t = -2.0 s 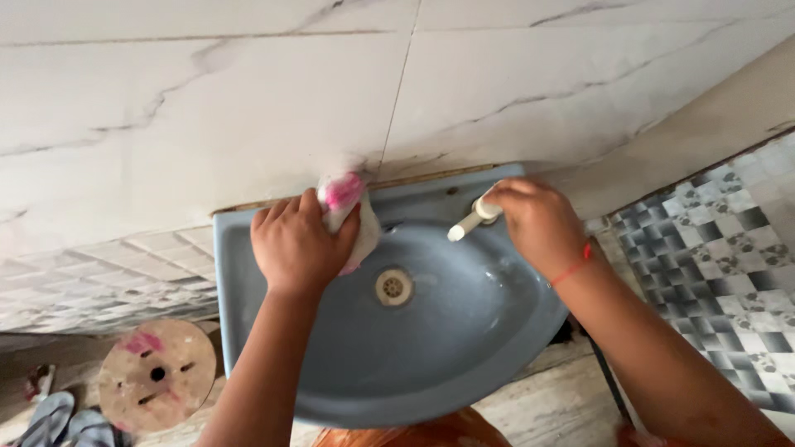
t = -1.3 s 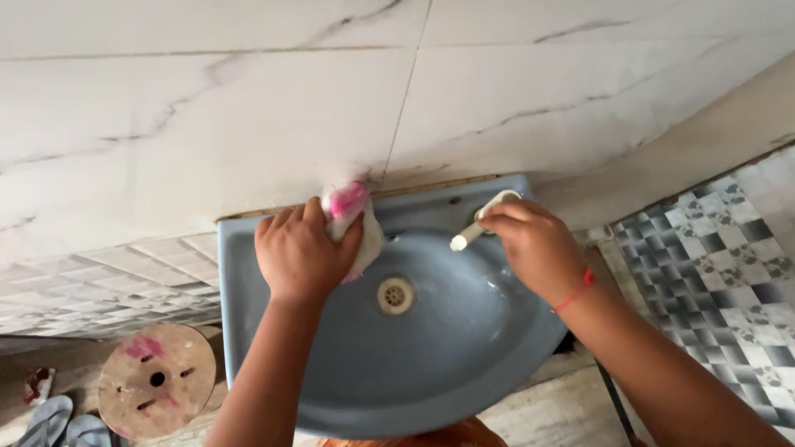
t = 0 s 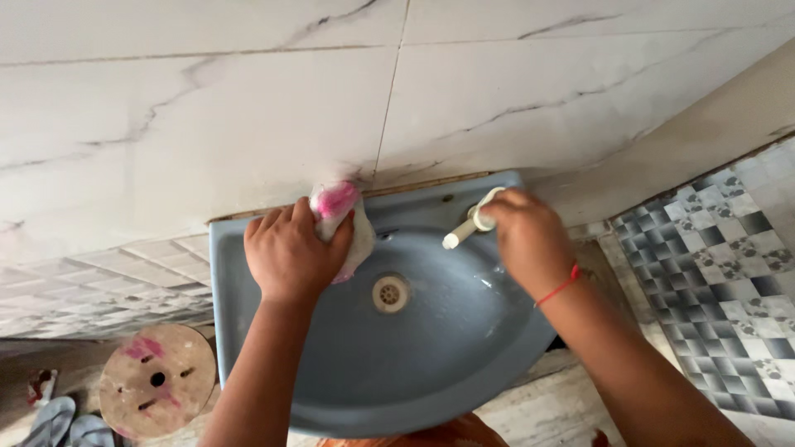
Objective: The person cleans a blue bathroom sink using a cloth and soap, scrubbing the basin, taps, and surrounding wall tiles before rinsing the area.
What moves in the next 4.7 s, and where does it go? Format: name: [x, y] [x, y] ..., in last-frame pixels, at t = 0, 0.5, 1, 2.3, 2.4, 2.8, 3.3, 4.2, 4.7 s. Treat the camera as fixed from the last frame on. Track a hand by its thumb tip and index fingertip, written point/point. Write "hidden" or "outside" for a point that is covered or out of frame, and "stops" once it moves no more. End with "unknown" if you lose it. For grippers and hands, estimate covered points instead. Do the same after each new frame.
pink and white scrub sponge: [343, 223] [343, 222] [343, 224] [217, 308] [217, 311] [239, 300] [247, 297] [372, 337] [400, 322]
small piece of blue soap: hidden hidden hidden hidden hidden hidden [346, 237] [389, 279] [414, 303]
left hand: [344, 214]/[315, 230] [346, 213]/[315, 227] [345, 218]/[315, 229] [219, 305]/[186, 302] [221, 308]/[171, 315] [255, 305]/[204, 293] [263, 304]/[215, 289] [350, 323]/[363, 300] [376, 308]/[384, 290]
right hand: [501, 216]/[481, 212] [497, 214]/[479, 213] [499, 211]/[481, 211] [333, 248]/[329, 246] [303, 255]/[298, 246] [314, 257]/[295, 261] [354, 231]/[345, 226] [395, 343]/[389, 333] [443, 294]/[434, 277]

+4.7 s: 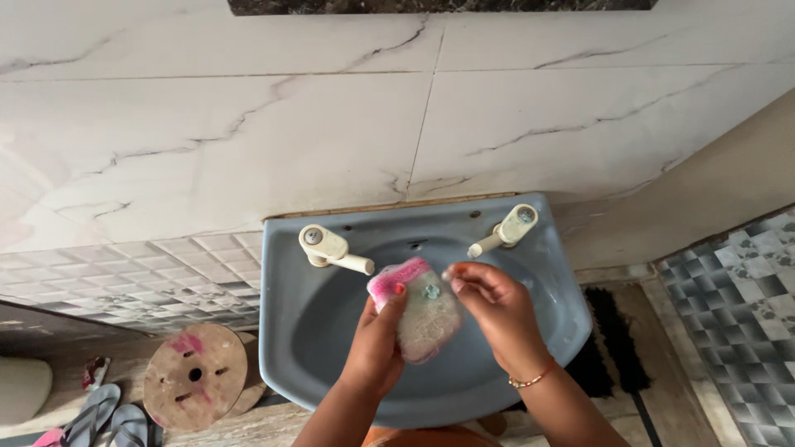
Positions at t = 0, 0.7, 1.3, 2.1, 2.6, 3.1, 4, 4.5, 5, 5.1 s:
pink and white scrub sponge: [417, 308] [447, 315] [448, 325] [407, 339] [417, 322] [419, 326] [507, 309] [529, 249] [539, 222] [548, 258]
small piece of blue soap: [431, 292] hidden hidden hidden hidden hidden [518, 296] hidden hidden hidden
left hand: [396, 290]/[406, 279] [462, 313]/[449, 294] [459, 327]/[439, 300] [409, 338]/[395, 315] [417, 326]/[406, 312] [418, 321]/[406, 307] [439, 299]/[431, 293] [369, 218]/[366, 214] [357, 210]/[345, 219] [356, 207]/[347, 216]
right hand: [457, 282]/[450, 268] [450, 320]/[438, 306] [461, 333]/[452, 317] [424, 344]/[416, 329] [433, 316]/[430, 299] [425, 327]/[418, 311] [537, 298]/[511, 281] [509, 271]/[531, 245] [530, 237]/[527, 222] [540, 270]/[540, 247]

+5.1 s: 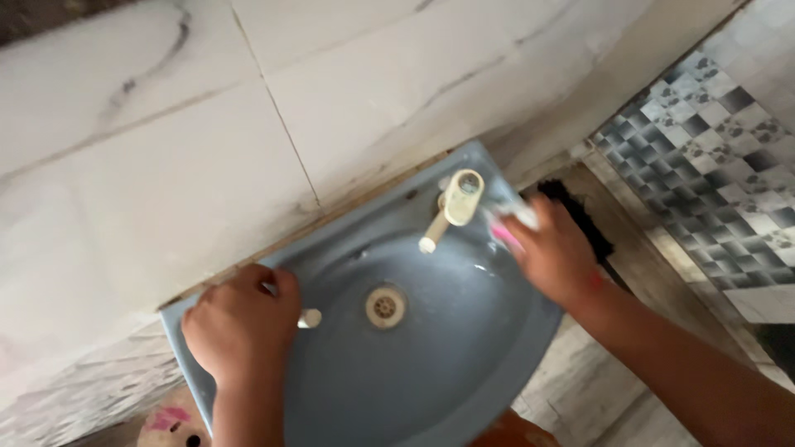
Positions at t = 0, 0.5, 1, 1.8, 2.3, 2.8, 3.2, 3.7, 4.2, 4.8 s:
pink and white scrub sponge: [511, 223] [511, 229] [494, 193] [504, 221] [397, 401] [362, 404] [323, 427] [498, 292] [448, 266] hidden
left hand: [271, 268]/[267, 279] [267, 274]/[261, 286] [269, 291]/[282, 282] [278, 279]/[282, 282] [271, 269]/[271, 274] [271, 275]/[274, 275] [272, 277]/[275, 278] [275, 275]/[278, 275] stops
right hand: [507, 239]/[498, 215] [507, 250]/[501, 222] [484, 214]/[484, 193] [499, 241]/[502, 221] [387, 425]/[397, 412] [372, 428]/[357, 421] outside/[319, 440] [520, 302]/[496, 285] [469, 285]/[465, 283] [499, 294]/[495, 294]

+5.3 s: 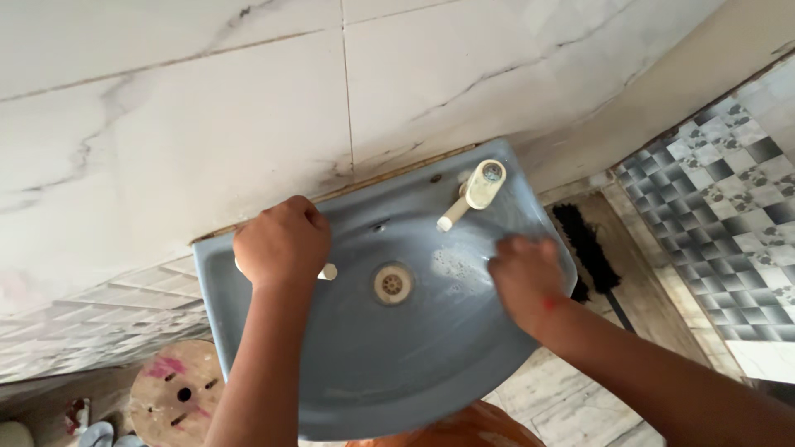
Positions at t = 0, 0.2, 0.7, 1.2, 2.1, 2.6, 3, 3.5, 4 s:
pink and white scrub sponge: hidden hidden [493, 281] [499, 272] [525, 269] [473, 235] [517, 259] [496, 261] [476, 250]
left hand: [307, 213]/[306, 221] [306, 215]/[305, 221] [308, 212]/[308, 218] [348, 252]/[330, 266] [510, 299]/[509, 265] [490, 234]/[452, 209] [520, 269]/[494, 245] [498, 268]/[486, 249] [487, 248]/[469, 243]
right hand: [505, 278]/[495, 274] [493, 265]/[481, 259] [501, 298]/[488, 267] [506, 294]/[502, 253] [533, 282]/[539, 236] [542, 249]/[552, 222] [550, 249]/[550, 227] [554, 250]/[552, 232] [570, 243]/[555, 225]

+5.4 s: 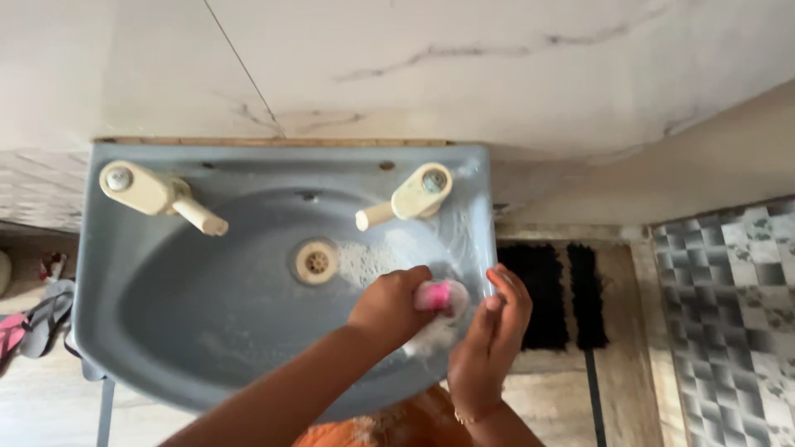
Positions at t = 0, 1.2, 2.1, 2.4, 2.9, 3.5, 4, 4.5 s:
pink and white scrub sponge: [440, 299] [374, 318] [419, 266] [384, 276] [359, 320] [316, 220] [377, 211] [322, 218]
left hand: [439, 311]/[427, 289] [377, 329]/[367, 292] [418, 277]/[398, 255] [385, 281]/[363, 265] [323, 309]/[344, 285] [196, 168]/[189, 185] [183, 182]/[177, 199] [212, 179]/[196, 197]
right hand: [494, 301]/[489, 274] [475, 294]/[470, 272] [474, 302]/[454, 283] [471, 304]/[452, 285] [371, 344]/[357, 298] [307, 225]/[319, 197] [368, 203]/[391, 183] [305, 211]/[331, 194]

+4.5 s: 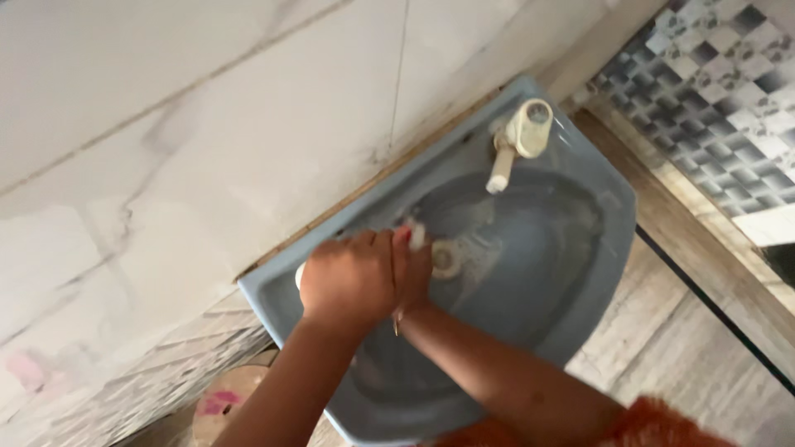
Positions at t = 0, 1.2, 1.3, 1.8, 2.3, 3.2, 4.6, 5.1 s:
pink and white scrub sponge: [414, 233] [424, 225] [399, 272] [375, 354] [443, 227] [417, 259] [504, 237] [464, 327]
left hand: [400, 227]/[379, 255] [366, 194]/[365, 224] [366, 194]/[365, 227] [363, 200]/[363, 230] [366, 204]/[361, 233] [362, 203]/[354, 239] [363, 208]/[353, 247] [359, 208]/[351, 245]
right hand: [398, 236]/[407, 211] [416, 223]/[424, 222] [414, 224]/[423, 225] [380, 339]/[362, 301] [444, 251]/[435, 236] [429, 268]/[420, 262] [518, 258]/[493, 237] [463, 351]/[452, 337]

